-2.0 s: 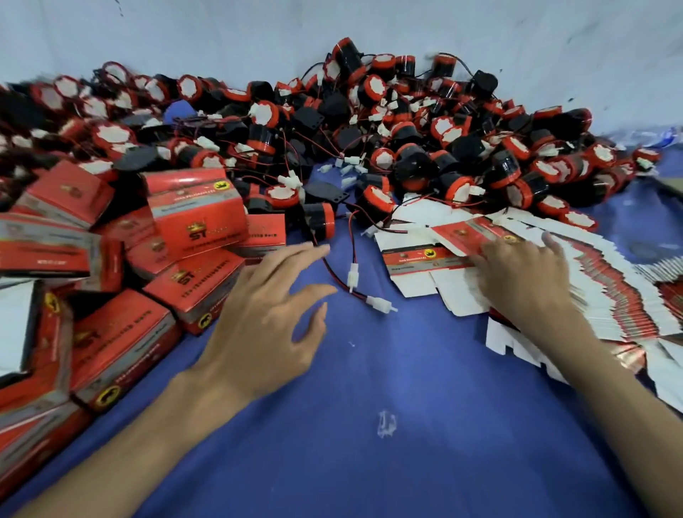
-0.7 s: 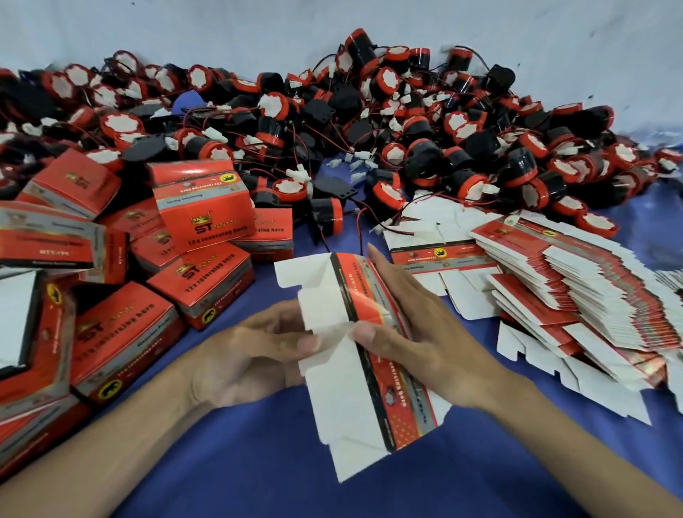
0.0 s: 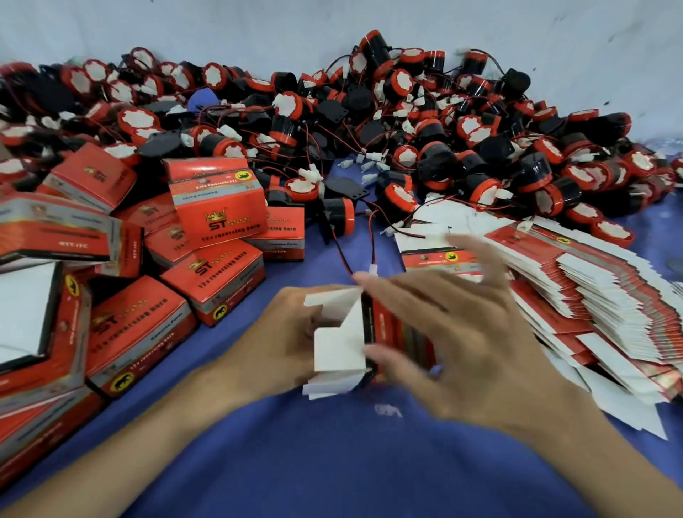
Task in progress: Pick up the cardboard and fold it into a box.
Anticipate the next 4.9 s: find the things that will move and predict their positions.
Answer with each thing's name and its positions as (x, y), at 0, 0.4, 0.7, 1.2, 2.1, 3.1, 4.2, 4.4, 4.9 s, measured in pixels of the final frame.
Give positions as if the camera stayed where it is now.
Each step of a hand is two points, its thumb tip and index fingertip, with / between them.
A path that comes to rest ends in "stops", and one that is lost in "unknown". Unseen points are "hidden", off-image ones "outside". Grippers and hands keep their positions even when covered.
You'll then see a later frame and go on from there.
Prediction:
red and white cardboard box: (374, 336) (435, 284) (388, 307) (367, 311) (367, 344) (363, 361) (368, 336) (375, 320) (353, 286)
left hand: (372, 344)/(373, 349) (325, 217)/(329, 193) (363, 294)/(337, 206) (340, 273)/(299, 238) (361, 281)/(386, 289) (354, 317)/(367, 311) (333, 282)/(345, 270) (368, 308)/(369, 261) (364, 316)/(337, 214)
right hand: (356, 340)/(362, 275) (423, 267)/(440, 219) (399, 290)/(432, 241) (413, 280)/(429, 259) (389, 291)/(368, 315) (400, 315)/(377, 309) (395, 328)/(377, 287) (390, 259)/(385, 291) (379, 218)/(334, 244)

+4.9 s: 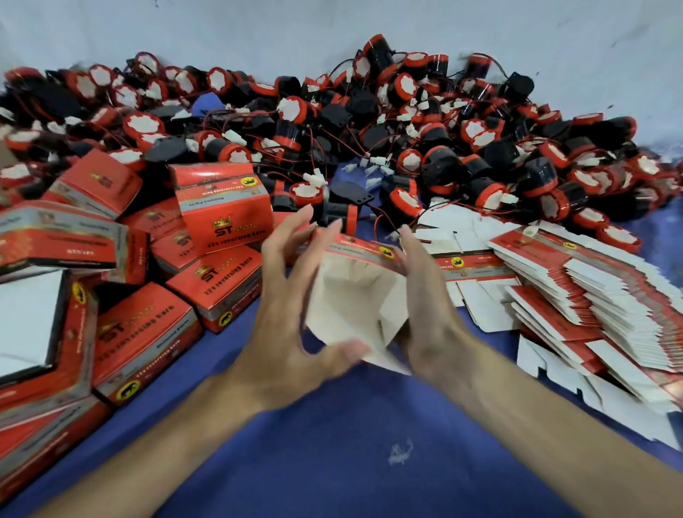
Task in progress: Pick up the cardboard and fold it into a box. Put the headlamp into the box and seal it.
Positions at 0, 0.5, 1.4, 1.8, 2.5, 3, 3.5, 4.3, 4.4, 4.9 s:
red and white cardboard box: (361, 294) (325, 251) (339, 234) (338, 278) (325, 259) (331, 277) (330, 288) (332, 280) stops
black and red headlamp: (341, 218) hidden hidden hidden (420, 132) (487, 64) (329, 257) (319, 270) (321, 271) (322, 279)
left hand: (374, 326)/(345, 221) (360, 290)/(285, 209) (360, 288)/(284, 210) (346, 289)/(320, 210) (328, 300)/(291, 211) (322, 307)/(317, 237) (339, 296)/(313, 233) (334, 277)/(298, 254) (339, 278)/(298, 254) (335, 282)/(297, 252)
right hand: (387, 225)/(341, 251) (307, 311)/(300, 330) (361, 213)/(357, 204) (339, 260)/(320, 214) (389, 149)/(426, 103) (440, 87)/(485, 6) (323, 286)/(302, 210) (355, 264)/(314, 239) (363, 266)/(319, 239) (345, 223)/(346, 231)

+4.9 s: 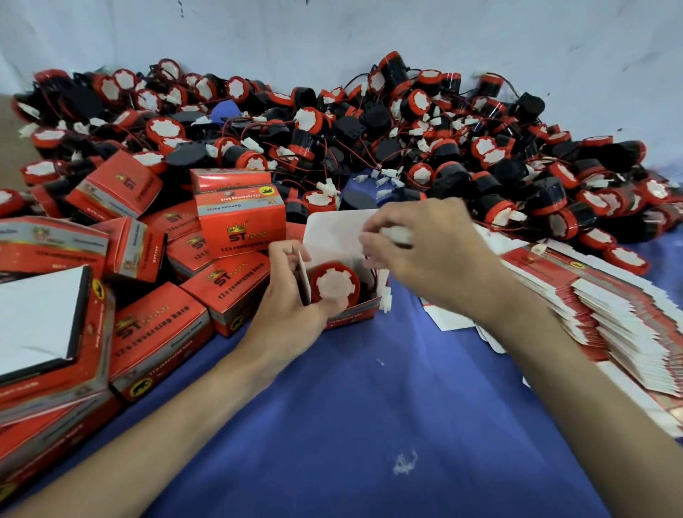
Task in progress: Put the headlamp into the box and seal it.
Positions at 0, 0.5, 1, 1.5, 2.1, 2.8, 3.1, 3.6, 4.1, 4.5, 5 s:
red and white cardboard box: (341, 288) (334, 271) (338, 279) (339, 291) (341, 293) (343, 292) (340, 291) (342, 288) (348, 286) (350, 293) (348, 307)
left hand: (345, 290)/(311, 259) (337, 303)/(305, 263) (341, 309)/(308, 264) (320, 290)/(306, 256) (315, 272)/(310, 265) (318, 268)/(313, 265) (317, 266)/(312, 263) (328, 259)/(324, 243) (343, 264)/(339, 237) (351, 277)/(334, 229) (334, 300)/(341, 266)
right hand: (360, 233)/(359, 241) (308, 269)/(310, 262) (309, 282)/(317, 278) (321, 285)/(307, 273) (317, 298)/(307, 268) (319, 295)/(319, 301) (321, 290)/(314, 295) (329, 282)/(323, 293) (402, 256)/(389, 227) (375, 270)/(395, 220) (367, 294)/(365, 272)

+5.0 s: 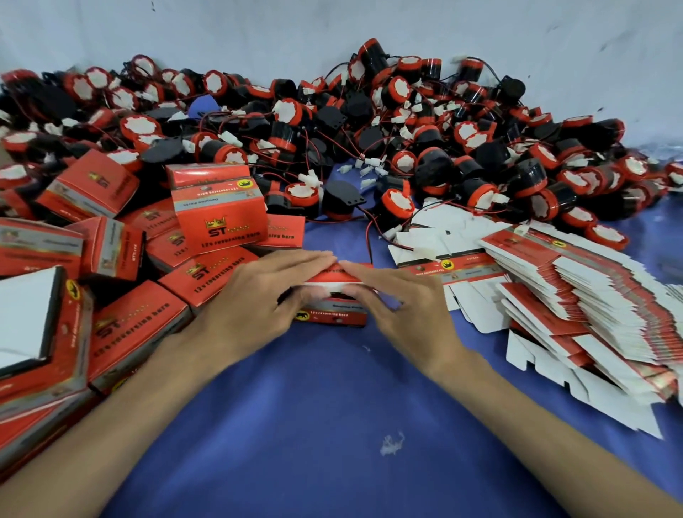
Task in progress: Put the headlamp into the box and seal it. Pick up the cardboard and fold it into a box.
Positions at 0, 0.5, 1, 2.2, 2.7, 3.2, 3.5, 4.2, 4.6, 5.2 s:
red and white cardboard box: (333, 296) (337, 297) (330, 299) (21, 252) stops
red and white cardboard box: hidden hidden (453, 266) (323, 253) (333, 314) (331, 337) (329, 344) (345, 331) (383, 267) (336, 287)
left hand: (318, 290)/(324, 255) (330, 303)/(335, 269) (336, 314)/(339, 280) (282, 240)/(295, 225) (297, 265)/(335, 277) (333, 318)/(350, 314) (304, 300)/(319, 299) (324, 305)/(340, 289) (359, 272)/(328, 222) (344, 269)/(308, 247)
right hand: (350, 282)/(347, 260) (363, 299)/(368, 274) (361, 309)/(346, 281) (407, 258)/(422, 228) (324, 377)/(367, 223) (330, 392)/(339, 256) (328, 396)/(337, 254) (325, 351)/(326, 280) (371, 263)/(407, 198) (389, 268)/(417, 235)

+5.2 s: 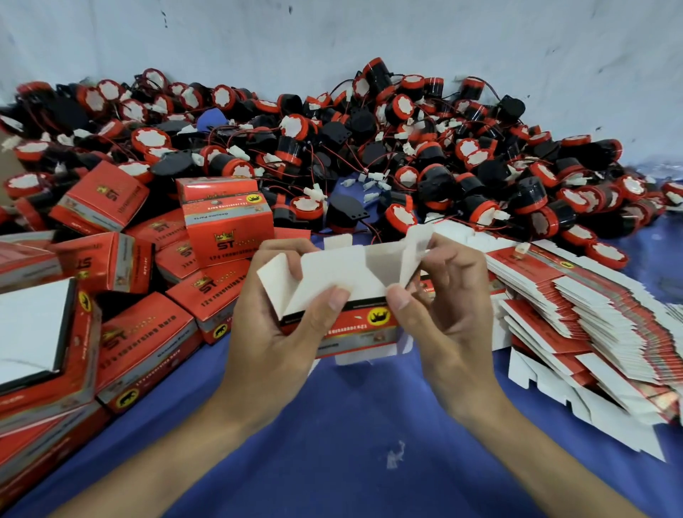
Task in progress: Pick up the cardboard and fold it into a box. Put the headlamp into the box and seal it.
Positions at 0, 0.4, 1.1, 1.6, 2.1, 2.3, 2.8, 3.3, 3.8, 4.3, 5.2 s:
red and white cardboard box: (344, 304) (352, 319) (361, 340) (364, 335) (356, 333) (353, 326) (359, 331) (348, 331) (358, 284) (341, 294) (342, 300)
black and red headlamp: (399, 218) (399, 218) (399, 218) (399, 218) (399, 218) (399, 218) (399, 218) (399, 218) (399, 218) (399, 218) (427, 181)
left hand: (351, 286)/(317, 263) (349, 302)/(287, 273) (367, 305)/(371, 283) (361, 303)/(351, 320) (349, 300)/(360, 288) (331, 290)/(350, 290) (363, 321)/(353, 295) (331, 323)/(350, 313) (351, 299)/(349, 254) (357, 329)/(336, 287) (349, 322)/(319, 258)
right hand: (395, 286)/(423, 255) (416, 286)/(398, 238) (383, 322)/(351, 285) (377, 295)/(382, 322) (375, 330)/(378, 349) (354, 328)/(349, 310) (373, 318)/(366, 278) (363, 332)/(355, 282) (363, 289)/(388, 222) (387, 148)/(382, 140) (402, 198)/(425, 158)

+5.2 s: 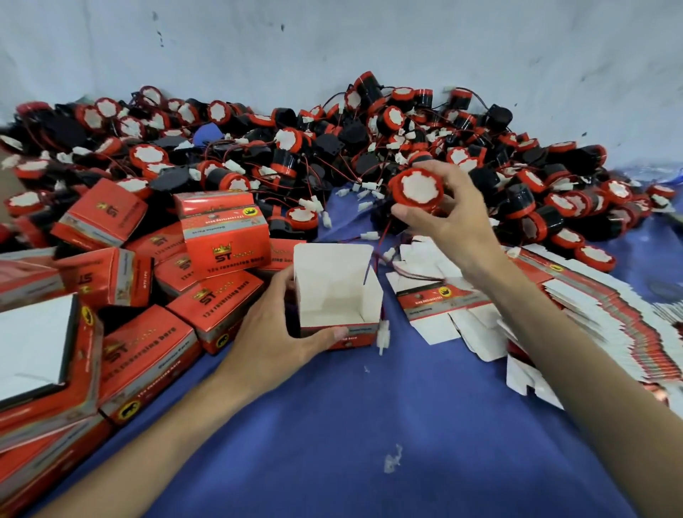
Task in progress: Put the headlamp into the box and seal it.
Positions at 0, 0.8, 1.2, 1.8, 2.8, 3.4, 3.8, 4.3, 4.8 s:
black and red headlamp: (416, 192) (326, 287) (330, 307) (329, 300) (328, 312) (331, 316) (336, 316) hidden hidden
left hand: (345, 330)/(315, 267) (351, 339)/(326, 278) (328, 305)/(326, 279) (328, 292)/(327, 271) (336, 321)/(333, 287) (340, 308)/(336, 283) (341, 309)/(328, 285) (344, 329)/(343, 293) (347, 316)/(338, 280)
right hand: (393, 208)/(414, 169) (336, 300)/(317, 251) (344, 303)/(334, 296) (347, 292)/(346, 256) (345, 298)/(328, 304) (360, 300)/(341, 298) (374, 316)/(374, 298) (318, 300)/(317, 296) (307, 290)/(309, 305)

